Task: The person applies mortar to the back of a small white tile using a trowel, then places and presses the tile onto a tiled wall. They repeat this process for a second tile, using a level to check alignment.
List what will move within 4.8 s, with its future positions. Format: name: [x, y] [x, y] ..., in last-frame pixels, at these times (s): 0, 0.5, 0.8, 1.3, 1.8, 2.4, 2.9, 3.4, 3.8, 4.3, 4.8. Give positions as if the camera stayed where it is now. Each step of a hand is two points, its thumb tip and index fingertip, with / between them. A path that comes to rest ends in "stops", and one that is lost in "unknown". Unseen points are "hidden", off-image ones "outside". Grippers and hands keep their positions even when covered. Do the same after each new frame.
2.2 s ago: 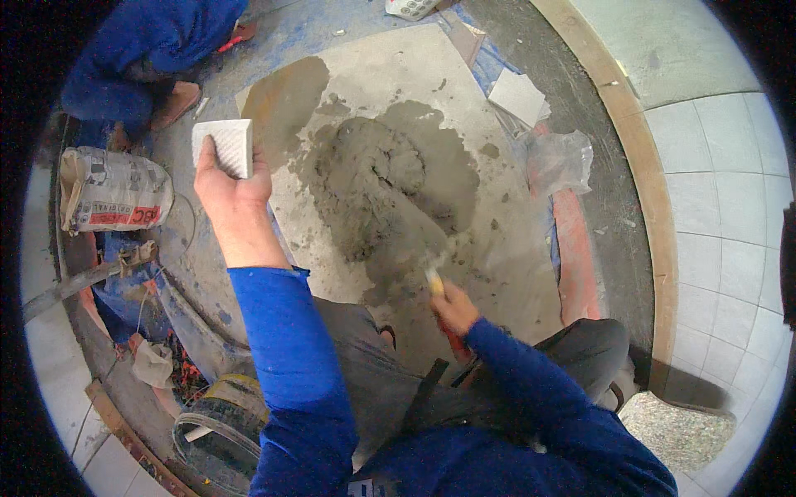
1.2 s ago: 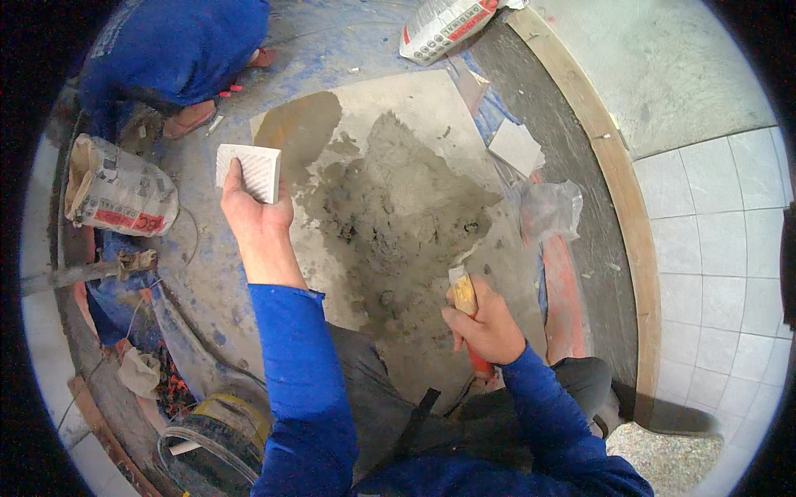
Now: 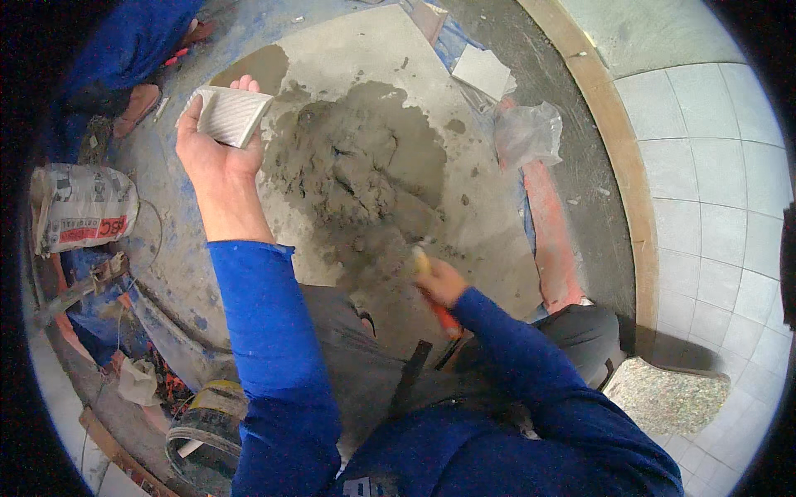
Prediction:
small white tile: [230, 116] [202, 142] [191, 143] [186, 145] [205, 137] [237, 108] [296, 119] [386, 274] [417, 273] [409, 288] [409, 288]
orange-handled trowel: [419, 257] [345, 223] [406, 203] [418, 283] [413, 253] [445, 238] [475, 186] [412, 186] [419, 174] [452, 161] [436, 188]
trowel with blue and white handle: [190, 447] [190, 447] [190, 447] [190, 447] [190, 447] [190, 447] [190, 447] [190, 447] [190, 447] [216, 449] [233, 458]
left hand: [198, 101]/[219, 85] [170, 130]/[190, 108] [163, 135]/[184, 117] [156, 140]/[177, 119] [173, 127]/[195, 108] [200, 97]/[236, 85] [293, 103]/[291, 100] [387, 294]/[376, 290] [397, 280]/[392, 281] [195, 443]/[189, 438] [243, 462]/[234, 457]
right hand: [415, 282]/[418, 278] [335, 243]/[343, 247] [407, 240]/[419, 221] [423, 308]/[428, 295] [415, 268]/[424, 274] [435, 265]/[451, 256] [461, 207]/[467, 209] [394, 198]/[401, 203] [411, 184]/[414, 190] [453, 185]/[455, 182] [441, 217]/[439, 209]

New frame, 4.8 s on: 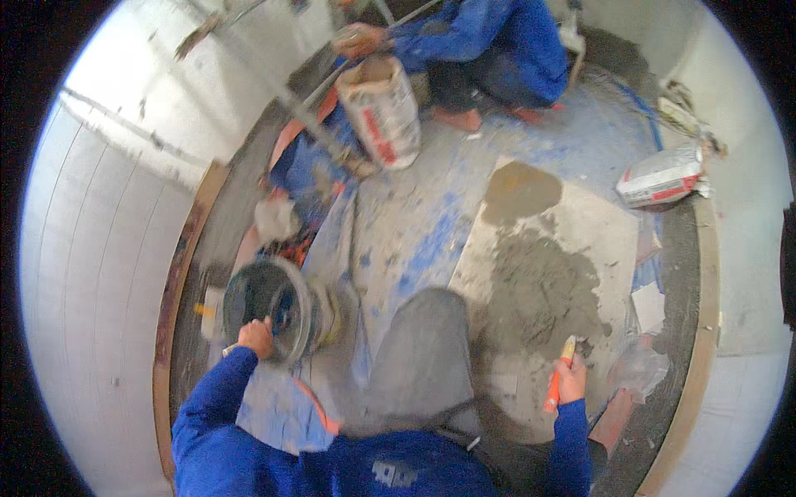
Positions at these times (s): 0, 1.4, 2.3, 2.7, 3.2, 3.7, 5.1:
small white tile: [500, 385] [500, 385] [500, 385] [500, 385] [500, 385] [500, 385] [527, 223]
orange-handled trowel: [570, 345] [573, 341] [555, 347] [572, 351] [539, 340] hidden [574, 360]
trowel with blue and white handle: [266, 323] [525, 292] [510, 279] [506, 253] [545, 274] [565, 338] [558, 361]
left hand: [265, 334]/[263, 324] [517, 296]/[506, 292] [493, 288]/[495, 272] [505, 261]/[496, 262] [544, 281]/[536, 283] [556, 345]/[558, 346] [512, 218]/[520, 206]
right hand: [557, 363]/[560, 359] [564, 368]/[561, 353] [547, 370]/[561, 358] [566, 364]/[571, 363] [525, 355]/[533, 350] [552, 368]/[568, 353] [552, 372]/[557, 372]

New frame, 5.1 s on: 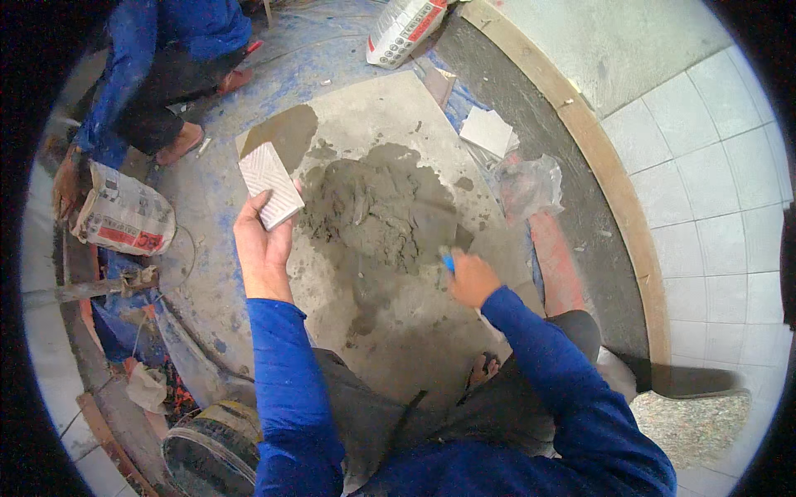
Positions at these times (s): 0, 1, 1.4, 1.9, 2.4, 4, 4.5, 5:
small white tile: [271, 185] [276, 187] [272, 172] [274, 203] [273, 191] [318, 170] [357, 180] [338, 178]
trowel with blue and white handle: [446, 258] [381, 234] [440, 234] [421, 253] [438, 253] [458, 228] [450, 198] [444, 216]
left hand: [264, 192]/[266, 171] [265, 197]/[271, 176] [259, 188]/[257, 180] [248, 195]/[259, 183] [264, 186]/[263, 174] [320, 204]/[318, 156] [347, 206]/[344, 160] [295, 179]/[324, 159]
right hand: [451, 272]/[457, 267] [380, 248]/[384, 249] [442, 253]/[445, 254] [432, 268]/[425, 235] [436, 266]/[441, 267] [453, 238]/[453, 212] [465, 216]/[453, 185] [462, 233]/[447, 199]

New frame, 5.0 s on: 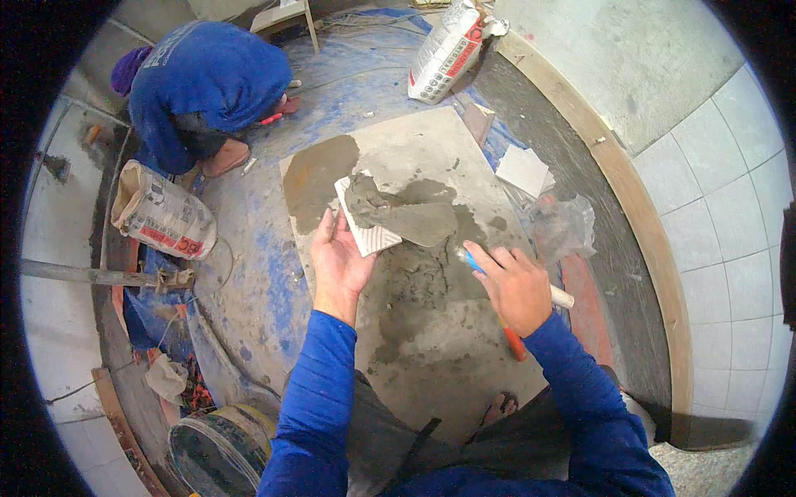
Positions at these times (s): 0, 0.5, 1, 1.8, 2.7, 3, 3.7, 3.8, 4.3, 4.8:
small white tile: [367, 215] [320, 206] [314, 207] [348, 210] [383, 214] [389, 220] [395, 230] [400, 232] [403, 240] [394, 233]
trowel with blue and white handle: [468, 257] [466, 288] [438, 284] [463, 270] [487, 254] [488, 246] [510, 260] [505, 259] [524, 234] [516, 251]
left hand: [330, 210]/[358, 193] [288, 212]/[310, 191] [271, 215]/[307, 188] [284, 214]/[344, 188] [321, 210]/[377, 192] [331, 212]/[385, 197] [333, 213]/[392, 207] [336, 215]/[398, 211] [344, 215]/[406, 219] [334, 218]/[397, 213]
right hand: [484, 275]/[471, 241] [462, 293]/[464, 299] [438, 285]/[439, 293] [471, 282]/[462, 256] [491, 267]/[491, 234] [490, 258]/[492, 229] [518, 248]/[521, 271] [514, 250]/[516, 270] [525, 245]/[530, 234] [520, 242]/[523, 265]

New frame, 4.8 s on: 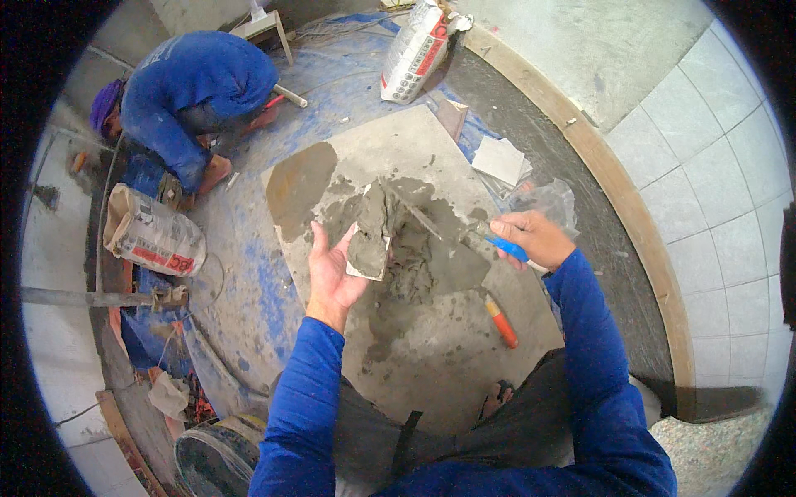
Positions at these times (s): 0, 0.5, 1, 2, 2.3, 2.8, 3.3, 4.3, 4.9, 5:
small white tile: [371, 231] [374, 230] [375, 232] [365, 223] [375, 225] [367, 225] [379, 227] [364, 224] [334, 221] [331, 222]
trowel with blue and white handle: [490, 236] [508, 232] [505, 237] [485, 241] [472, 243] [483, 247] [481, 230] [471, 230] [449, 259] [446, 263]
left hand: [312, 221]/[372, 212] [317, 214]/[376, 209] [314, 218]/[376, 212] [309, 219]/[364, 203] [315, 219]/[371, 206] [320, 222]/[365, 203] [342, 222]/[378, 210] [335, 223]/[364, 207] [316, 219]/[326, 198] [316, 221]/[320, 198]
right hand: [493, 227]/[499, 250] [507, 216]/[512, 240] [502, 228]/[514, 251] [485, 254]/[484, 241] [475, 258]/[481, 239] [483, 255]/[489, 244] [482, 242]/[490, 225] [470, 241]/[478, 222] [451, 270]/[460, 259] [448, 271]/[455, 263]

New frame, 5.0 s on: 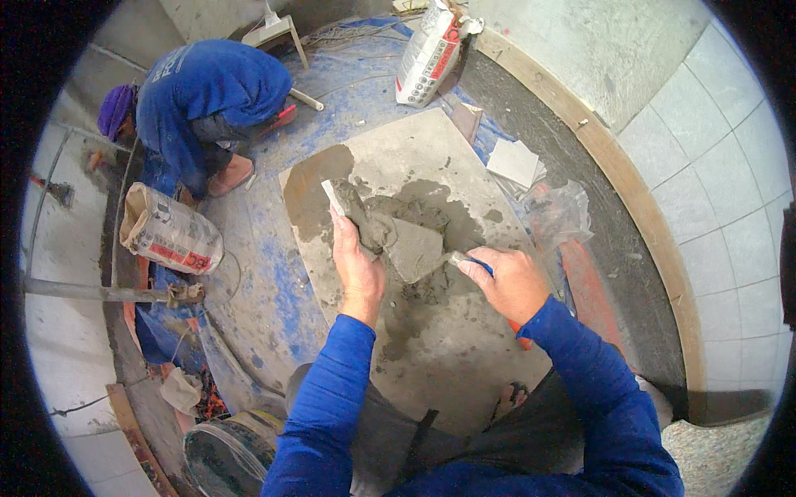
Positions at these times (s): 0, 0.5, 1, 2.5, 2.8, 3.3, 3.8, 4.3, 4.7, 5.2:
small white tile: [352, 219] [350, 216] [332, 220] [361, 169] [351, 167] [337, 146] [310, 122] [283, 116] [279, 135] [265, 172]
trowel with blue and white handle: [461, 258] [474, 265] hidden [485, 187] [493, 196] [509, 241] [511, 263] [497, 237] [495, 222] [468, 236]
left hand: [337, 217]/[341, 196] [329, 216]/[352, 197] [307, 220]/[328, 197] [329, 159]/[365, 141] [319, 159]/[351, 140] [297, 144]/[324, 122] [301, 131]/[290, 105] [294, 140]/[266, 110] [268, 158]/[278, 131] [221, 193]/[248, 148]
right hand: [463, 266]/[470, 259] [470, 274]/[477, 252] [466, 230]/[464, 242] [483, 199]/[480, 176] [491, 206]/[482, 182] [502, 234]/[486, 256] [509, 233]/[469, 277] [500, 198]/[453, 246] [497, 196]/[437, 236] [453, 249]/[458, 235]

